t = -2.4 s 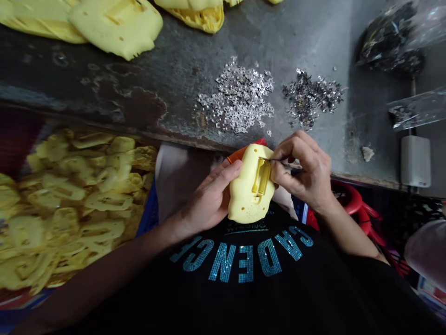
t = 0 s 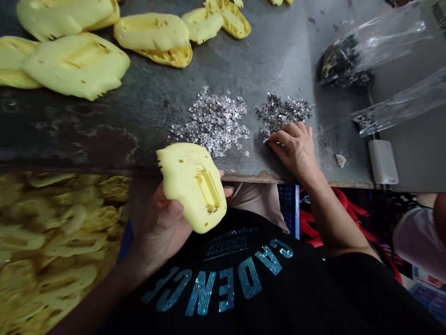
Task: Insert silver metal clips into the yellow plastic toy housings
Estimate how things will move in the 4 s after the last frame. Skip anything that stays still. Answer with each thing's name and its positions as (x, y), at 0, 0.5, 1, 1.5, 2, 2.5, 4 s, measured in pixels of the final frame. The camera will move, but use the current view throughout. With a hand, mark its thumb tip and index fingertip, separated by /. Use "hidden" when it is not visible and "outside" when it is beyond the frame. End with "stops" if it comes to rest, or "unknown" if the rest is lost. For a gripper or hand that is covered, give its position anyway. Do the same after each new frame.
yellow plastic toy housing: (194, 186) (193, 182) (188, 184) (191, 185) (194, 189) (212, 195) (222, 208)
small silver metal clip: (247, 154) (247, 154) (236, 148) (246, 155) (253, 179) (250, 190) (216, 197)
left hand: (167, 197)/(205, 165) (156, 184)/(203, 160) (159, 190)/(196, 158) (157, 192)/(201, 163) (171, 196)/(206, 170) (189, 196)/(217, 167) (197, 197)/(232, 181)
right hand: (269, 140)/(268, 142) (260, 138)/(258, 140) (240, 151)/(242, 152) (252, 158)/(248, 157) (256, 178)/(256, 180) (255, 188)/(255, 190) (233, 187)/(226, 194)

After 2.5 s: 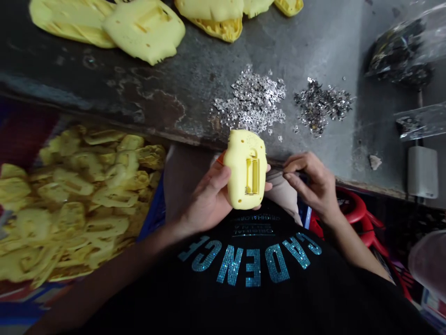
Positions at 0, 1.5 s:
yellow plastic toy housing: (246, 169) (255, 182)
small silver metal clip: (282, 171) (262, 166)
left hand: (232, 164)/(250, 145) (238, 166)/(266, 160)
right hand: (285, 171)/(285, 173) (272, 164)/(267, 167)

